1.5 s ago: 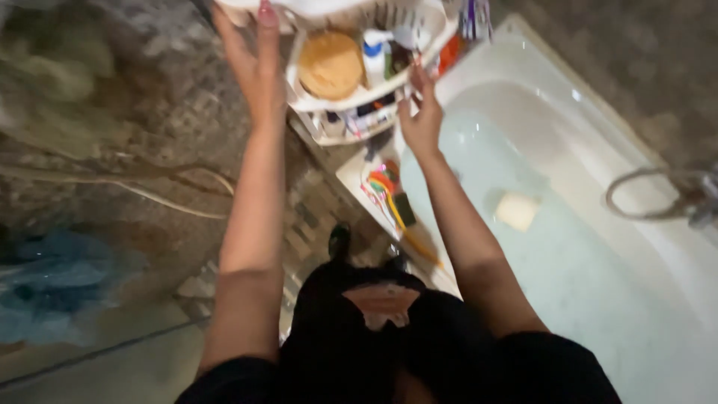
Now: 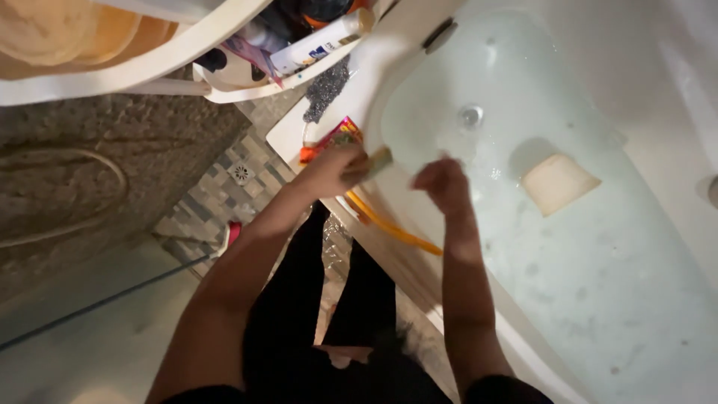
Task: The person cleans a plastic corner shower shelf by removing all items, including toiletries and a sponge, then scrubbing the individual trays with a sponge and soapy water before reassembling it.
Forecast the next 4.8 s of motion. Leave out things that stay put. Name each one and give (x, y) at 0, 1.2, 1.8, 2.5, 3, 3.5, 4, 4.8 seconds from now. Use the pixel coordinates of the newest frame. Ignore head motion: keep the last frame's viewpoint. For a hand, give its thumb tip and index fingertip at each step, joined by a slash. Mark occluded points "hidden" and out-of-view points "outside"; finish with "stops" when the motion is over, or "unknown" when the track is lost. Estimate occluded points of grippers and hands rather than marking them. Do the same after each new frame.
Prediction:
white plastic tiered corner shelf: (191, 28) (191, 28) outside outside outside outside outside outside
left hand: (363, 178)/(359, 168) (34, 197)/outside unknown

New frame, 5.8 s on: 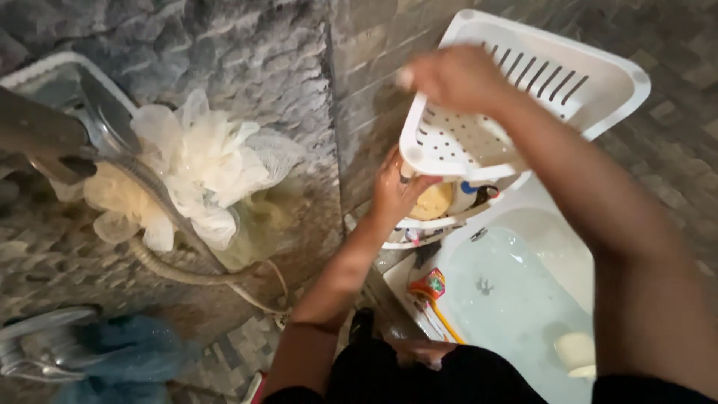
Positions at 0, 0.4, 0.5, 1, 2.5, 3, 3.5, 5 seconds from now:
white plastic tiered corner shelf: (494, 135) (497, 119) (495, 118) (495, 125) (508, 146) (459, 161) (461, 164) outside
yellow and green sponge: (406, 79) (403, 152) (411, 155) (454, 160) (580, 108) (596, 151) (600, 144) outside
left hand: (441, 175)/(421, 142) (435, 178)/(420, 155) (431, 177)/(421, 159) (425, 164)/(412, 142) (465, 175)/(438, 140) (439, 163)/(418, 130) (428, 165)/(433, 158) outside
right hand: (408, 82)/(415, 85) (415, 166)/(415, 167) (414, 172)/(417, 171) (447, 179)/(463, 169) (619, 112)/(615, 122) (638, 133)/(624, 133) (651, 117)/(635, 117) outside

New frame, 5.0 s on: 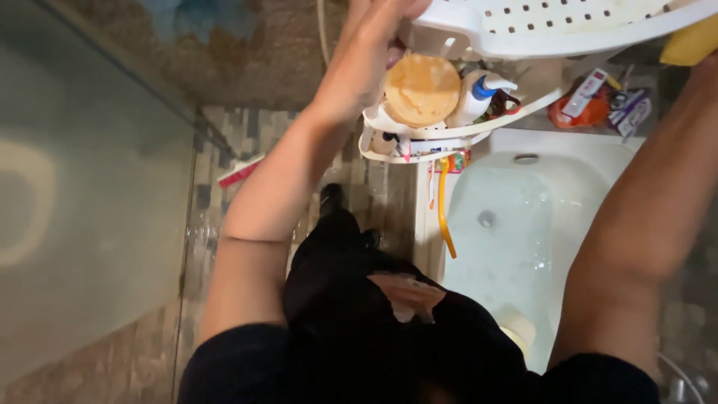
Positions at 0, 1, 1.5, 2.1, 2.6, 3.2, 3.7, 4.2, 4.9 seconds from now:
white plastic tiered corner shelf: (505, 39) (432, 1) (379, 85) (362, 106) (356, 117) (359, 139) (345, 136) (341, 142) (339, 149)
yellow and green sponge: (690, 45) (535, 60) (443, 126) (406, 145) (407, 161) (398, 127) (369, 137) (373, 124) (352, 145)
left hand: outside (327, 54)/(331, 29) (318, 128)/(325, 108) (306, 134)/(314, 116) (304, 146)/(309, 125) (313, 173)/(318, 172) (315, 146)/(311, 105) (314, 158)/(314, 119) (319, 164)/(323, 131)
right hand: outside (566, 4)/outside (458, 96)/(470, 75) (420, 126)/(425, 110) (416, 136)/(422, 135) (394, 126)/(399, 112) (372, 146)/(368, 128) (374, 129)/(378, 122) (349, 140)/(350, 133)

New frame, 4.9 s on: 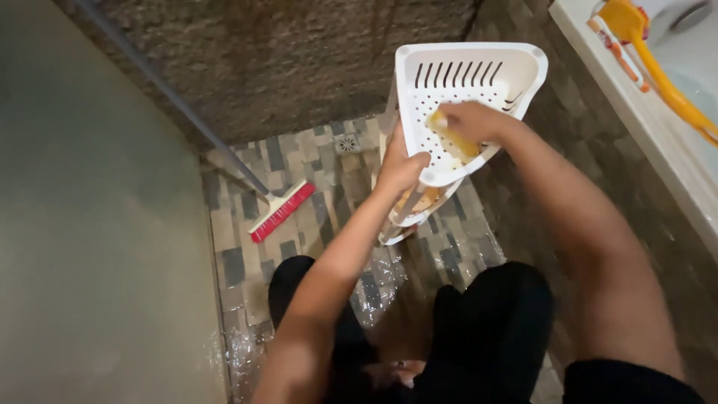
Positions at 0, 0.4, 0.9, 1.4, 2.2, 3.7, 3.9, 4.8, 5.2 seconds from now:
white plastic tiered corner shelf: (449, 123) (454, 126) (450, 128) (449, 142) (401, 149) (396, 126) (395, 128) (405, 136) (405, 142)
yellow and green sponge: (447, 127) (391, 70) (467, 117) (551, 164) (500, 204) (358, 129) (405, 152) (385, 153) (439, 152)
left hand: (423, 161)/(411, 112) (425, 166)/(410, 122) (429, 169)/(397, 133) (421, 168)/(420, 160) (294, 113)/(320, 126) (334, 128)/(329, 111) (331, 126)/(326, 111) (338, 124)/(328, 109) (329, 124)/(323, 113)
right hand: (442, 121)/(437, 114) (393, 84)/(399, 89) (479, 101)/(470, 95) (568, 152)/(563, 142) (509, 184)/(504, 185) (369, 136)/(366, 132) (410, 157)/(401, 160) (385, 161)/(384, 151) (433, 159)/(448, 158)

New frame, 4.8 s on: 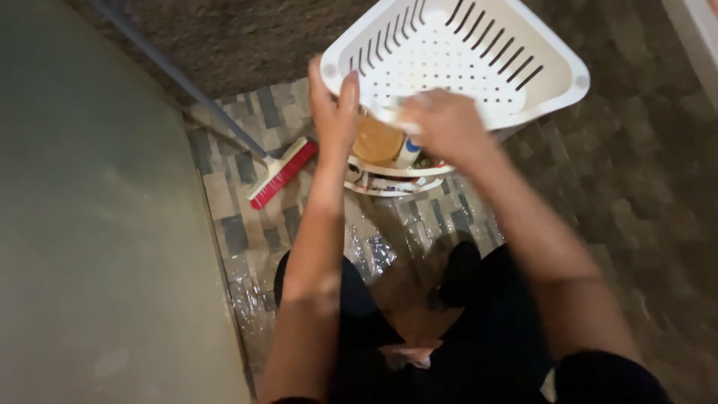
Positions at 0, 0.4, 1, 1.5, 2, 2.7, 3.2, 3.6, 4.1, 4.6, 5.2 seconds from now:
white plastic tiered corner shelf: (432, 90) (430, 96) (437, 74) (430, 74) (426, 74) (430, 79) (426, 69) (427, 76) (427, 77) (428, 69) (432, 60)
yellow and green sponge: (406, 112) (475, 110) (551, 56) outside outside (393, 44) (430, 113) (412, 63) (418, 41) (379, 87) (430, 114)
left hand: (347, 75)/(333, 55) (335, 76)/(327, 61) (493, 127)/(472, 117) (488, 133)/(457, 129) (451, 102)/(439, 84) (347, 87)/(351, 65) (341, 81)/(343, 57) stops
right hand: (405, 122)/(404, 109) (466, 119)/(485, 117) (550, 72)/(556, 63) (463, 3)/outside outside (403, 56)/(397, 51) (432, 120)/(417, 123) (409, 69)/(422, 82) (416, 54)/(429, 67) (388, 78)/(407, 95) (441, 109)/(417, 120)

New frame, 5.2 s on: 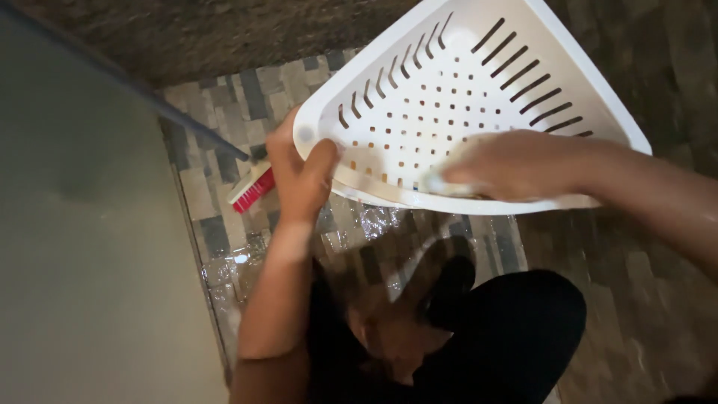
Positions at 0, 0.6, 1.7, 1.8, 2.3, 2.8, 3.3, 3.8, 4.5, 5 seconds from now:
white plastic tiered corner shelf: (454, 123) (458, 140) (433, 153) (436, 147) (451, 155) (488, 157) (500, 150) (471, 140) (463, 140) (456, 203)
yellow and green sponge: (443, 182) (369, 131) (505, 155) (541, 150) (673, 157) (618, 142) (592, 155) (483, 161) (483, 198) (561, 92)
left hand: (328, 147)/(332, 109) (328, 145)/(333, 108) (332, 125)/(337, 101) (331, 126)/(336, 101) (323, 131)/(285, 82) (628, 164)/(662, 111) (624, 147)/(640, 93) (614, 140)/(633, 92) (618, 135)/(644, 81) (314, 165)/(279, 131)
right hand: (459, 181)/(427, 185) (387, 141)/(382, 135) (526, 173)/(516, 156) (549, 167)/(552, 150) outside (615, 163)/(626, 128) (571, 181)/(590, 152) (476, 160)/(491, 150) (496, 210)/(518, 189) (545, 114)/(560, 77)

